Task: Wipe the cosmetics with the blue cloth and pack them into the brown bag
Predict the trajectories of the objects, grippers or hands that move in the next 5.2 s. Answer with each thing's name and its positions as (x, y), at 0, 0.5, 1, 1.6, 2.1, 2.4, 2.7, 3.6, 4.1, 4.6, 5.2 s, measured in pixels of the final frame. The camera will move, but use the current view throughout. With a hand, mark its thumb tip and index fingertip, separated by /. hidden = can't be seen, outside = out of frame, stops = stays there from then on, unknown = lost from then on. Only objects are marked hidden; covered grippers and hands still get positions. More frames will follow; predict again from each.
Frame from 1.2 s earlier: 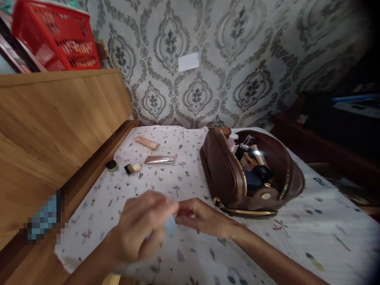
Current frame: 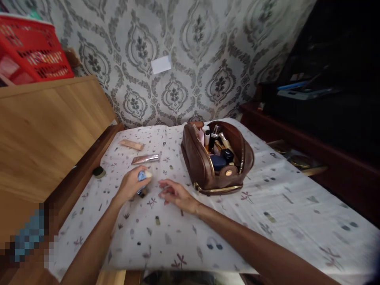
blue cloth: (142, 177) (149, 187) (150, 185) (148, 186) (148, 186) (146, 184) (129, 180) (114, 177) (151, 173) (162, 179) (165, 178)
small jar with green lid: (99, 173) (99, 173) (99, 173) (99, 173) (99, 173) (99, 173) (99, 173) (112, 170) (154, 166) (170, 177) (177, 181)
small jar with black lid: (141, 193) (141, 193) (145, 202) (143, 209) (155, 203) (158, 195) (163, 193) (166, 192) (165, 193) stops
small cream-yellow jar: (148, 174) (160, 186) (154, 189) (149, 194) stops
left hand: (148, 178)/(147, 172) (156, 179)/(153, 186) (152, 173)/(150, 182) (147, 173)/(150, 177) (146, 173)/(150, 176) (142, 174)/(146, 174) (124, 173)/(127, 170) (115, 173)/(114, 165) (154, 170)/(156, 161) (167, 171)/(167, 171) (166, 174)/(168, 170)
right hand: (159, 197)/(157, 186) (159, 192)/(160, 181) (156, 198)/(154, 188) (156, 213)/(153, 201) (165, 208)/(159, 194) (167, 199)/(161, 187) (168, 198)/(160, 185) (167, 199)/(159, 184) (165, 200)/(157, 185) (171, 184)/(167, 171) (170, 186)/(169, 179)

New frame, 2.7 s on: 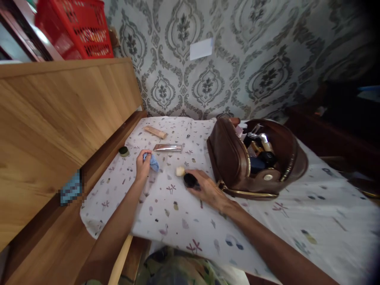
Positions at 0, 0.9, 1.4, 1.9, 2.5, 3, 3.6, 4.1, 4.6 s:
blue cloth: (153, 163) (139, 157) (175, 161) (187, 168) (193, 167) (186, 165) (185, 169) (184, 163) (204, 170)
small jar with green lid: (123, 151) (138, 151) (179, 155) (196, 168) (201, 174) (196, 172) (197, 165) (198, 165) (227, 156)
left hand: (149, 155)/(152, 153) (141, 154)/(140, 147) (179, 159)/(182, 150) (194, 161)/(193, 162) (196, 163)/(197, 160) (185, 163)/(187, 164) (184, 166)/(189, 165) (190, 168)/(189, 167) unknown
right hand: (191, 187)/(184, 173) (189, 188)/(183, 172) (188, 188)/(182, 173) (195, 175)/(193, 161) (194, 177)/(193, 170) (190, 177)/(193, 170) (194, 170)/(195, 161) (196, 170)/(200, 162) (221, 166)/(228, 146)

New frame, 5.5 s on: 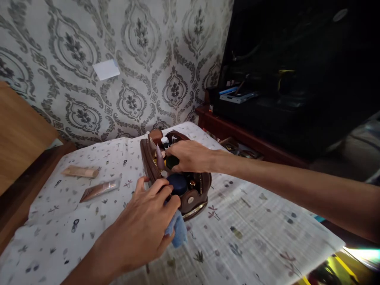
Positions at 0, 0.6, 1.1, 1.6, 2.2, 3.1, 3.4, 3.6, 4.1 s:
blue cloth: (178, 229) (173, 232) (111, 245) (106, 258) (102, 247) (111, 237) (110, 246) (92, 249) (98, 262)
small jar with black lid: (123, 245) (123, 245) (123, 245) (123, 245) (125, 238) (125, 238) (121, 243) (101, 259) (115, 234)
left hand: (168, 218)/(174, 212) (164, 221)/(171, 216) (103, 236)/(106, 232) (92, 260)/(108, 241) (104, 247)/(111, 238) (103, 242)/(111, 235) (105, 249)/(114, 238) (87, 245)/(93, 258) (101, 256)/(92, 279)
right hand: (174, 167)/(169, 159) (170, 169)/(171, 166) (163, 159)/(154, 157) (155, 151)/(149, 145) (120, 250)/(118, 213) (116, 255)/(118, 217) (103, 271)/(114, 235) outside/(106, 244) (107, 255)/(118, 226)

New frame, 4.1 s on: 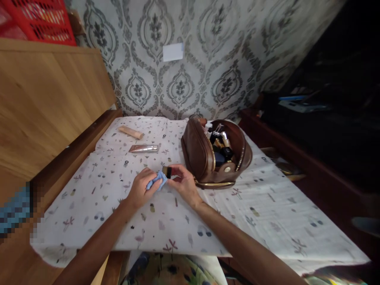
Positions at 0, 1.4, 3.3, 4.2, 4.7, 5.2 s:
blue cloth: (158, 180) hidden (139, 163) (164, 171) (158, 176) (161, 176)
small jar with black lid: (167, 172) (241, 119) hidden hidden hidden hidden
small cream-yellow jar: (162, 177) (162, 177) (162, 177) (170, 170) (166, 170) (169, 171)
left hand: (161, 178)/(153, 188) (205, 127)/(214, 124) (144, 155)/(148, 153) (169, 171)/(168, 166) (163, 171)/(164, 165) (167, 179)/(169, 167)
right hand: (162, 180)/(168, 169) (237, 128)/(239, 113) (213, 124)/(210, 128) (172, 168)/(167, 168) (168, 169)/(166, 167) (171, 164)/(168, 175)

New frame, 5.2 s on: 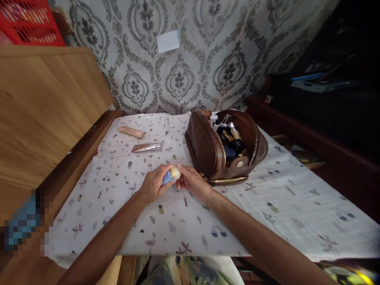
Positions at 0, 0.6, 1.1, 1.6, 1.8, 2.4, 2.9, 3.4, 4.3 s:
blue cloth: (167, 177) (166, 178) (163, 179) (159, 178) (164, 178) (165, 185) (196, 162) hidden hidden
small cream-yellow jar: (175, 173) (176, 172) (172, 177) (170, 178) (176, 168) (177, 172) (221, 156) (250, 112) hidden
left hand: (174, 180)/(174, 167) (173, 177)/(175, 165) (170, 173)/(174, 171) (166, 165)/(168, 166) (170, 170)/(172, 166) (165, 168)/(167, 167) (204, 142)/(204, 143) (206, 117)/(216, 121) (200, 118)/(212, 123)
right hand: (176, 164)/(175, 176) (177, 165)/(173, 170) (174, 171)/(170, 169) (170, 185)/(168, 165) (175, 175)/(173, 163) (176, 182)/(174, 167) (228, 166)/(222, 145) (249, 117)/(253, 109) (211, 122)/(211, 120)

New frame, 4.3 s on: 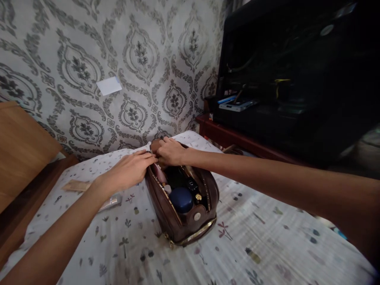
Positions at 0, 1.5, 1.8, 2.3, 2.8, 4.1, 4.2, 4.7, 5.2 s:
blue cloth: hidden (128, 196) hidden hidden hidden (121, 249) (128, 242) (91, 240) (67, 272)
shiny rose-gold tube with silver cap: (110, 203) (110, 203) (110, 203) (104, 205) (102, 196) (101, 252) (105, 246) (110, 247) (111, 237)
left hand: (143, 164)/(159, 164) (124, 184)/(136, 166) (97, 205)/(101, 195) (91, 217)/(101, 203) (96, 213)/(105, 192) (114, 231)/(120, 225) (124, 229)/(128, 225) (90, 237)/(85, 230) (64, 263)/(68, 247)

